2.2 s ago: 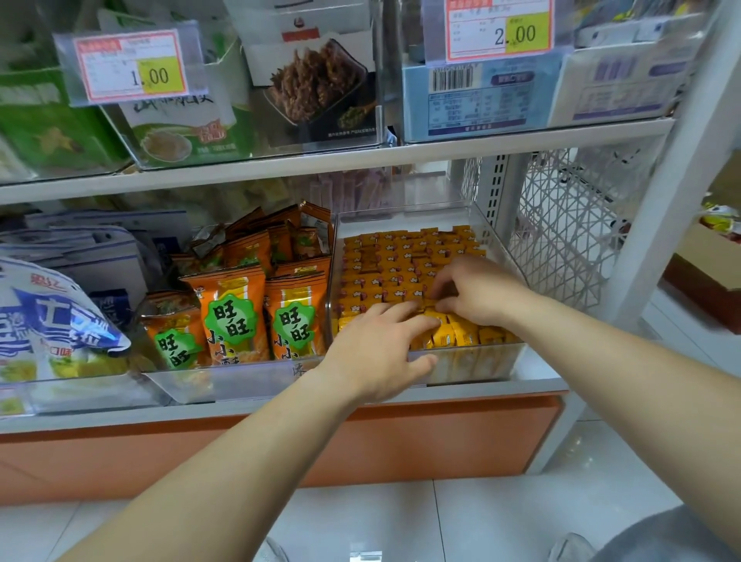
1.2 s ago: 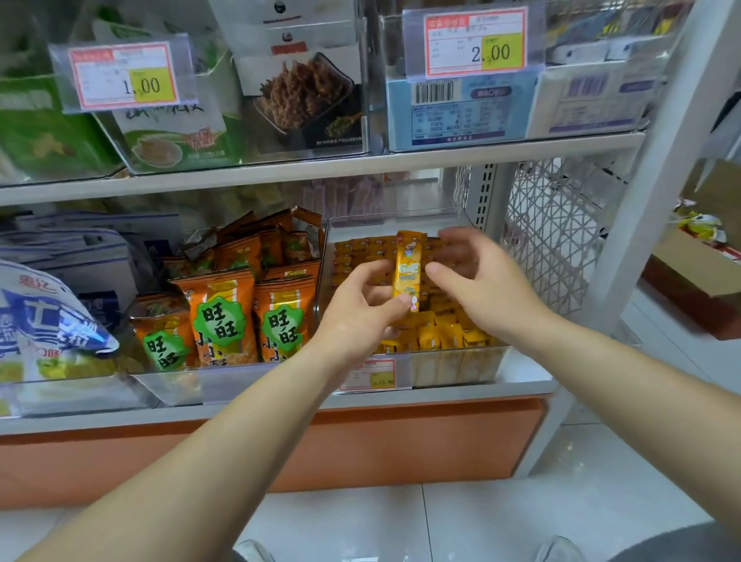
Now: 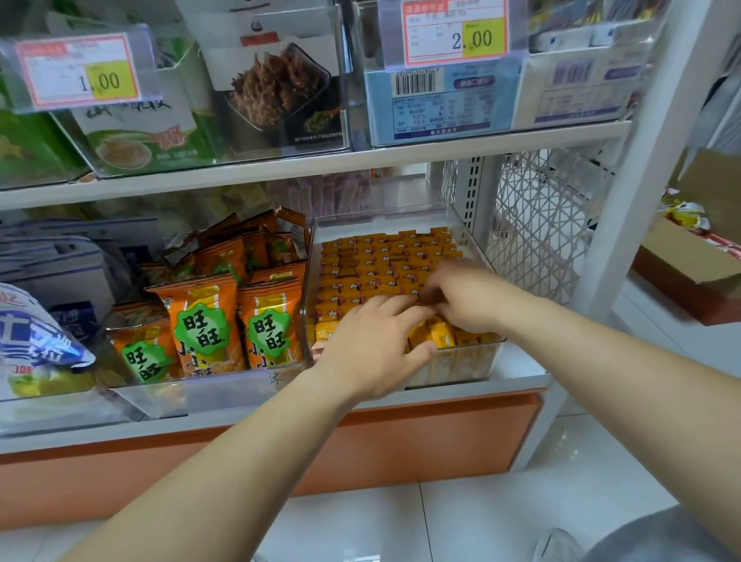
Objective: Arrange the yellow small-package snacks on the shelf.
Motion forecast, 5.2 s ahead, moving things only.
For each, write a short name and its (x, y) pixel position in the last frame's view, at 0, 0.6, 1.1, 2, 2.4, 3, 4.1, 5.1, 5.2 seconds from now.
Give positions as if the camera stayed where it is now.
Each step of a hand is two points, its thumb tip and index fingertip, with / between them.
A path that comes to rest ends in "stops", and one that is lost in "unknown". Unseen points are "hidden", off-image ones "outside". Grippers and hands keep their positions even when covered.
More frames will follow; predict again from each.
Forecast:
yellow snack packet: (435, 313) (451, 260) (414, 271) (436, 290) hidden hidden hidden hidden hidden
yellow snack packet: hidden hidden hidden hidden (453, 303) (442, 261) (458, 297) hidden hidden
yellow snack packet: hidden hidden hidden hidden hidden hidden hidden (477, 239) (447, 258)
left hand: (433, 340)/(431, 306) (431, 346)/(432, 307) (414, 281)/(395, 258) (432, 340)/(430, 306) (450, 349)/(456, 310) (439, 261)/(438, 274) (451, 331)/(447, 304) (450, 266)/(443, 267) (446, 253)/(454, 267)
right hand: (433, 305)/(424, 305) (479, 232)/(478, 232) (433, 259)/(440, 230) (432, 293)/(421, 276) (450, 292)/(445, 290) (462, 287)/(465, 280) (461, 291)/(448, 287) (507, 223)/(508, 224) (468, 267)/(473, 265)

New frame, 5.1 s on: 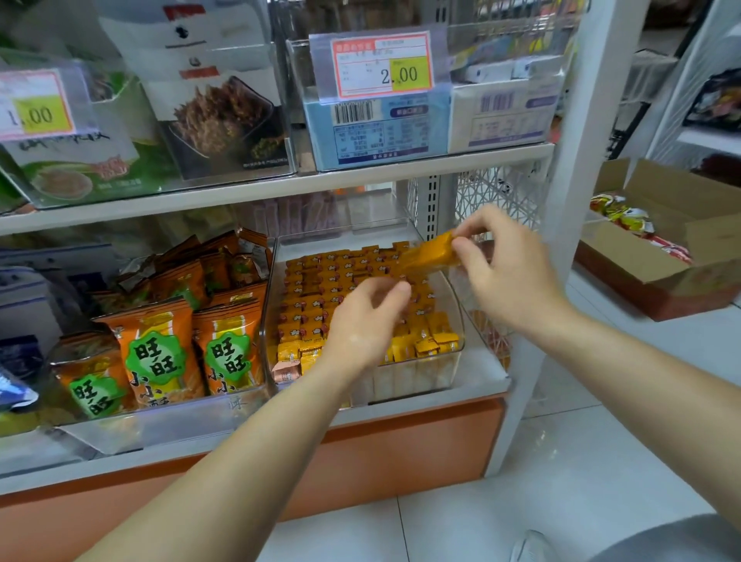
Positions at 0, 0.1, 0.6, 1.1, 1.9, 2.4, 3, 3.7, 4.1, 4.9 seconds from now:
yellow snack packet: (426, 255) (400, 274) (416, 280) (431, 307) hidden hidden hidden hidden hidden hidden
yellow snack packet: hidden hidden hidden hidden (446, 291) (401, 290) (442, 324) hidden hidden hidden
yellow snack packet: hidden hidden hidden hidden hidden hidden hidden (417, 332) (417, 265) (422, 289)
left hand: (404, 281)/(400, 282) (399, 269)/(409, 282) (412, 307)/(403, 277) (418, 348)/(413, 320) (422, 355)/(435, 328) (407, 303)/(393, 280) (411, 356)/(417, 330) (401, 358)/(422, 335) (393, 304)/(389, 291) (402, 349)/(396, 321)
right hand: (453, 239)/(453, 240) (419, 283)/(423, 281) (414, 258)/(409, 236) (431, 317)/(425, 310) (455, 255)/(457, 255) (420, 269)/(420, 240) (435, 324)/(431, 319) (414, 325)/(417, 321) (434, 249)/(439, 248) (424, 291)/(416, 258)

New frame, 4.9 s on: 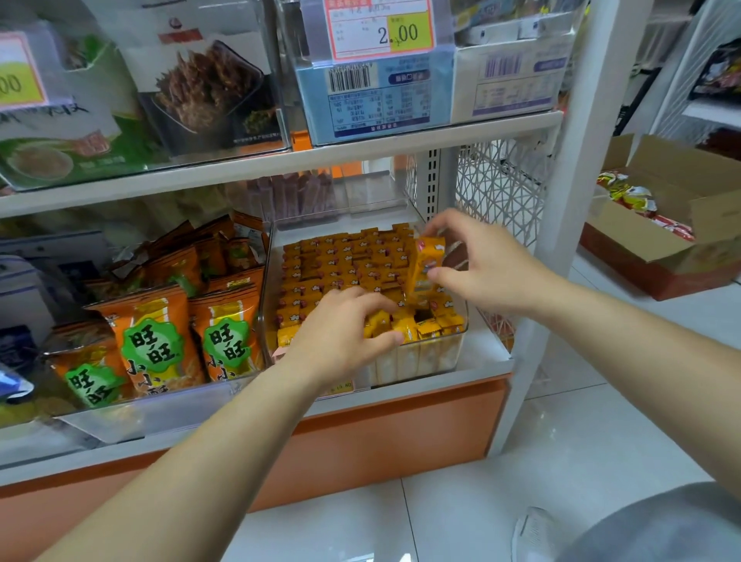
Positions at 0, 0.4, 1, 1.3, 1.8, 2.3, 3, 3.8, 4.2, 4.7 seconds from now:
yellow snack packet: (424, 270) (419, 310) hidden hidden hidden hidden hidden hidden hidden hidden
yellow snack packet: hidden hidden (399, 307) (403, 249) (390, 279) (406, 288) hidden hidden hidden hidden
yellow snack packet: hidden hidden hidden hidden hidden hidden (373, 319) (359, 279) (369, 284) (369, 314)
left hand: (404, 332)/(398, 304) (396, 340)/(403, 313) (382, 341)/(403, 326) (385, 319)/(387, 299) (392, 305)/(375, 268) (377, 336)/(373, 316) (371, 346)/(381, 322) (360, 298)/(340, 267) (353, 330)/(349, 305) (351, 359)/(361, 329)
right hand: (426, 271)/(417, 237) (413, 312)/(415, 310) (396, 291)/(396, 290) (423, 234)/(427, 234) (393, 257)/(393, 220) (404, 285)/(400, 257) (374, 317)/(375, 315) (369, 272)/(375, 241) (373, 272)/(380, 248) (361, 313)/(368, 315)

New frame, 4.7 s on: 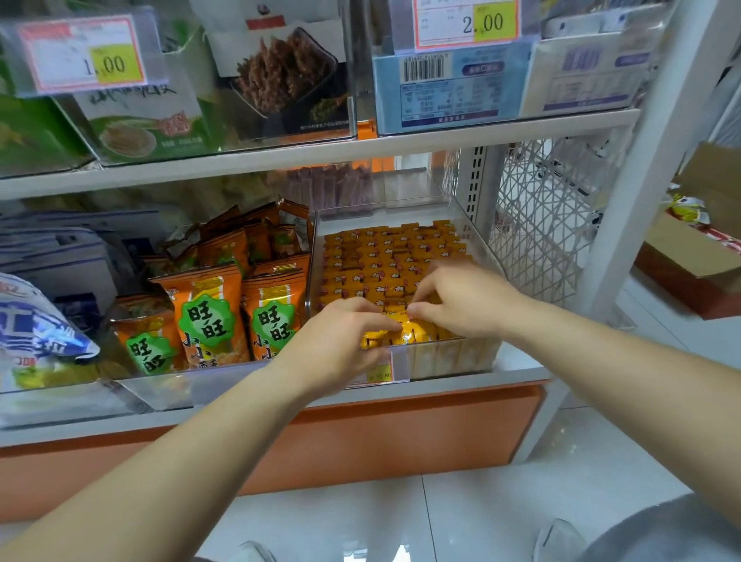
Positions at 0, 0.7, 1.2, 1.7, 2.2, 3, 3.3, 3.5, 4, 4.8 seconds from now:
yellow snack packet: hidden (395, 314) (400, 255) (398, 274) (414, 284) hidden hidden hidden hidden hidden
yellow snack packet: hidden hidden hidden hidden hidden (367, 320) (365, 320) (374, 308) (353, 287) (384, 288)
left hand: (393, 350)/(403, 321) (391, 348)/(402, 323) (380, 290)/(374, 273) (391, 304)/(388, 266) (378, 349)/(385, 318) (364, 357)/(379, 326) (365, 355)/(376, 330) (364, 352)/(376, 325) (343, 264)/(346, 268) (333, 331)/(331, 307)
right hand: (404, 305)/(410, 308) (393, 300)/(397, 305) (424, 225)/(424, 233) (404, 255)/(409, 220) (415, 284)/(417, 258) (371, 320)/(368, 307) (368, 318)/(367, 317) (368, 285)/(370, 289) (363, 302)/(369, 301) (386, 283)/(385, 256)

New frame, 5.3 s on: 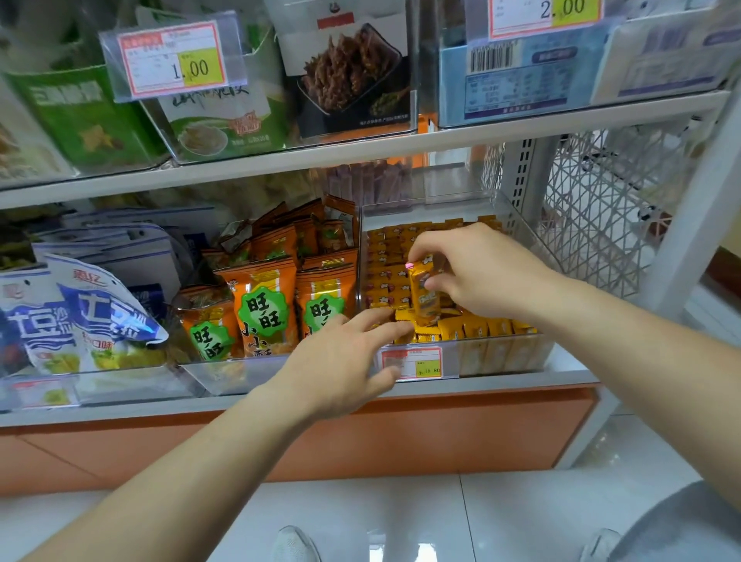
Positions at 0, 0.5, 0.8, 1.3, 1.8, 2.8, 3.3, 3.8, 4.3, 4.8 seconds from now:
yellow snack packet: (424, 291) (424, 312) hidden hidden hidden hidden hidden hidden hidden hidden
yellow snack packet: hidden (399, 315) (399, 315) (401, 307) (382, 268) (398, 306) hidden hidden hidden hidden
yellow snack packet: hidden hidden hidden hidden hidden (376, 317) (376, 317) (381, 247) (383, 278) (378, 305)
left hand: (403, 363)/(413, 317) (400, 371)/(410, 318) (402, 368)/(410, 318) (400, 362)/(410, 322) (377, 264)/(382, 272) (389, 331)/(354, 302) (393, 336)/(358, 303) (359, 269)/(356, 279) (393, 312)/(382, 276) (380, 341)/(355, 317)
right hand: (420, 277)/(405, 257) (419, 309)/(411, 294) (396, 309)/(396, 298) (401, 280)/(405, 285) (406, 282)/(411, 288) (398, 312)/(388, 293) (375, 313)/(379, 312) (403, 256)/(407, 255) (394, 262)/(389, 224) (380, 307)/(375, 290)

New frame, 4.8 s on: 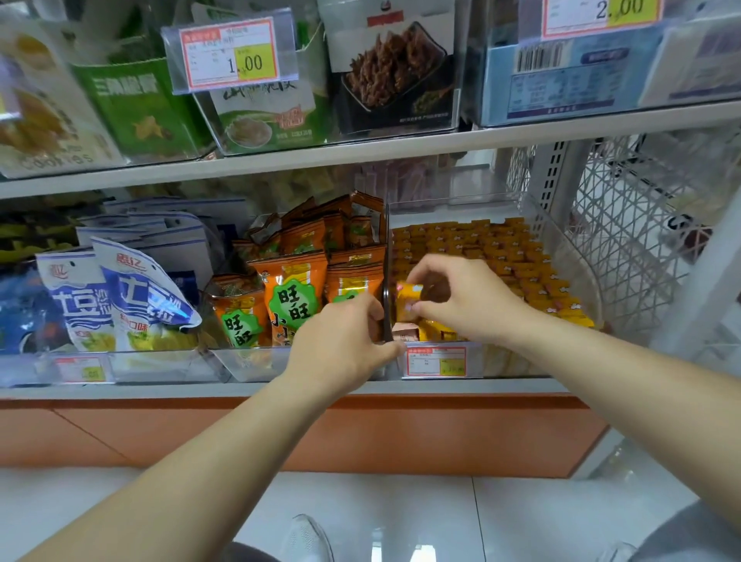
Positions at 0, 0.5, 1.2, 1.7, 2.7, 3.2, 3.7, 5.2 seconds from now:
pale pink snack packet: (405, 333) (403, 333) (392, 281) (416, 279) (419, 323) hidden hidden hidden
yellow snack packet: hidden hidden hidden hidden (430, 333) (437, 308) (425, 265) (445, 327)
left hand: (407, 337)/(382, 312) (407, 337)/(383, 316) (399, 266)/(404, 273) (408, 309)/(388, 279) (418, 318)/(423, 295) (415, 332)/(413, 323) (437, 280)/(429, 275) (449, 341)/(439, 314)
right hand: (408, 303)/(404, 286) (401, 325)/(405, 325) (406, 310)/(409, 308) (423, 269)/(425, 242) (426, 329)/(433, 325) (445, 272)/(450, 277) (433, 305)/(439, 298) (450, 325)/(455, 326)

